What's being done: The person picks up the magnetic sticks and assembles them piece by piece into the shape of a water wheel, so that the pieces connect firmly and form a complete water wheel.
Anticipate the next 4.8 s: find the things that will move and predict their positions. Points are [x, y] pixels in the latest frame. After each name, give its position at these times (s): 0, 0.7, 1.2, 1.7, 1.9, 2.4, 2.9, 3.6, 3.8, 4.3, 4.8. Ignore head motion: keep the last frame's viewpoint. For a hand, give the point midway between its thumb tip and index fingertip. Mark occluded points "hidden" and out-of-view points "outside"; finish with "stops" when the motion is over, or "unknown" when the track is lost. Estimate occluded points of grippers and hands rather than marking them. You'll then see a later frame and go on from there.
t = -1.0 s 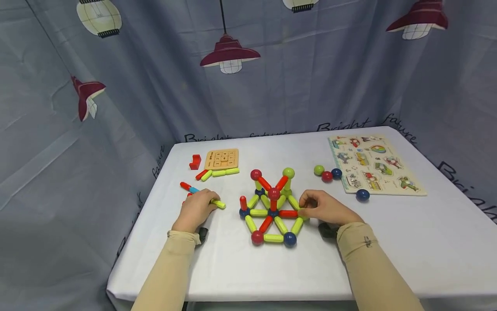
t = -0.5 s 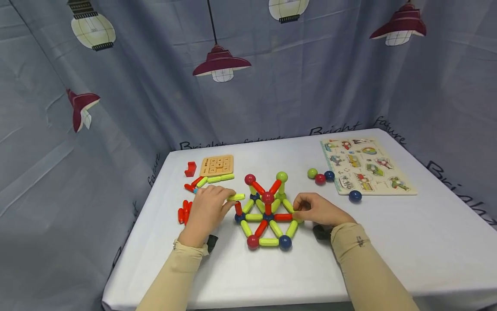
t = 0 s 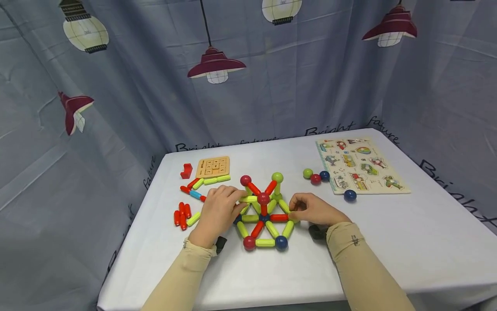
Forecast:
lime green magnetic stick: [249, 199] [252, 192] stops
dark blue magnetic ball: [350, 196] [350, 196] hidden hidden hidden [263, 163] [249, 180] [248, 182] [248, 182] [250, 181] [251, 179]
left hand: [253, 203] [239, 221] [238, 215] stops
right hand: [294, 214] [299, 210] [355, 184] [333, 195] [319, 195] [268, 162] [249, 180] [248, 182] [248, 182] [283, 166] [286, 200]

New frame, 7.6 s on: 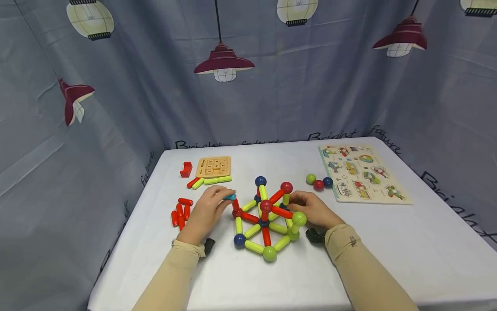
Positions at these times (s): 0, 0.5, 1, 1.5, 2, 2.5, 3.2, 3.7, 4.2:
lime green magnetic stick: [263, 193] [263, 193] [262, 192] [264, 192] [274, 195] [273, 205] stops
dark blue magnetic ball: [260, 181] [260, 181] [260, 180] [265, 181] [285, 187] [290, 205] stops
short red magnetic stick: [235, 204] [236, 202] [236, 200] [237, 198] [254, 186] [271, 189] [271, 188] [271, 193] [271, 194]
light blue magnetic stick: [229, 198] [254, 204] [252, 200] [250, 198] [259, 191] [265, 194] stops
red magnetic ball: [318, 185] [318, 185] [318, 185] [318, 185] [318, 185] [304, 181] [282, 175] [272, 182] [272, 184]
left hand: [237, 199] [259, 206] [256, 203] [237, 232] [244, 230] [234, 224] [235, 223] [235, 223] [240, 226]

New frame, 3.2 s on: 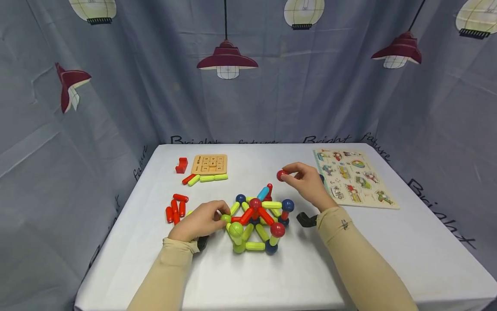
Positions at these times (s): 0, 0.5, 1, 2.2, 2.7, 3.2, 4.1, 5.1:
dark blue magnetic ball: [288, 205] [288, 206] [288, 206] [279, 220] stops
light blue magnetic stick: [263, 194] [264, 194] [263, 194] [276, 196] stops
red magnetic ball: [281, 175] [270, 183] [270, 184] [291, 197] stops
red magnetic stick: [181, 198] [181, 198] [181, 198] [181, 198] [191, 200] [202, 202] [237, 211] [240, 210]
left hand: [232, 221] [232, 222] [238, 225] [222, 206] [201, 202] [208, 203] [242, 210] [206, 205]
right hand: [288, 176] [274, 182] [285, 191] [290, 211] stops

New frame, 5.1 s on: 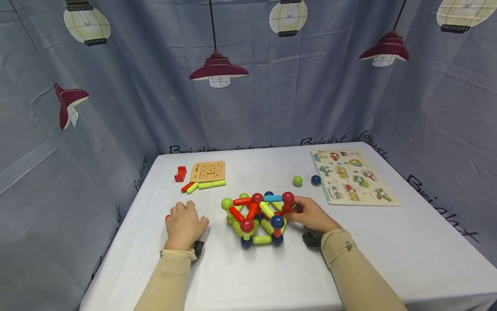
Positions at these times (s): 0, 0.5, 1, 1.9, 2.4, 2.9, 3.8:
lime green magnetic stick: [194, 223] [198, 222] [208, 217] [265, 223] [269, 222] [269, 221] [260, 222]
red magnetic stick: [182, 216] [182, 216] [182, 216] [182, 216] [182, 216] [182, 216] [198, 209]
left hand: [203, 210] [200, 218] [215, 219] [272, 228] [275, 225] [269, 220] [204, 209]

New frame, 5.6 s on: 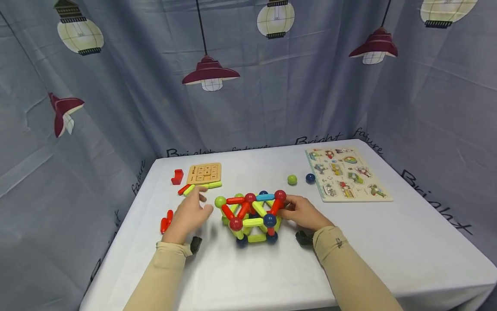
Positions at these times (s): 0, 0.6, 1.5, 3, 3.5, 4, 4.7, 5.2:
magnetic water wheel assembly: [252, 217] [252, 217] [251, 198] stops
light blue magnetic stick: [266, 197] [266, 197] [266, 193] [270, 209] stops
red magnetic ball: [280, 196] [281, 197] [282, 193] [284, 208] stops
red magnetic stick: [170, 231] [170, 231] [170, 231] hidden hidden [184, 215] [217, 197] [229, 199]
red magnetic stick: [170, 216] [170, 216] [170, 216] [170, 216] [192, 212] [174, 216] stops
right hand: [280, 208] [278, 211] [277, 191] [287, 181] stops

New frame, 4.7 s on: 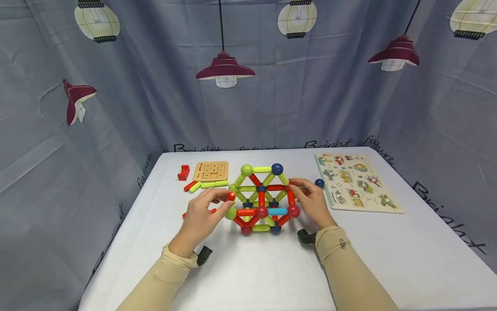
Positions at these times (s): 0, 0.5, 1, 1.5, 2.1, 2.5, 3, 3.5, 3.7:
red magnetic stick: [230, 197] [241, 200] stops
red magnetic stick: hidden hidden [213, 215] [217, 209] [267, 206] [266, 206] [262, 204] stops
red magnetic stick: [186, 214] [186, 214] [186, 214] [186, 214] [186, 214] [186, 214] [196, 214] [216, 209] [225, 199]
left hand: [236, 200] [248, 203] [216, 217] [221, 210] [262, 201] [257, 200] [199, 214] [217, 209] [223, 199]

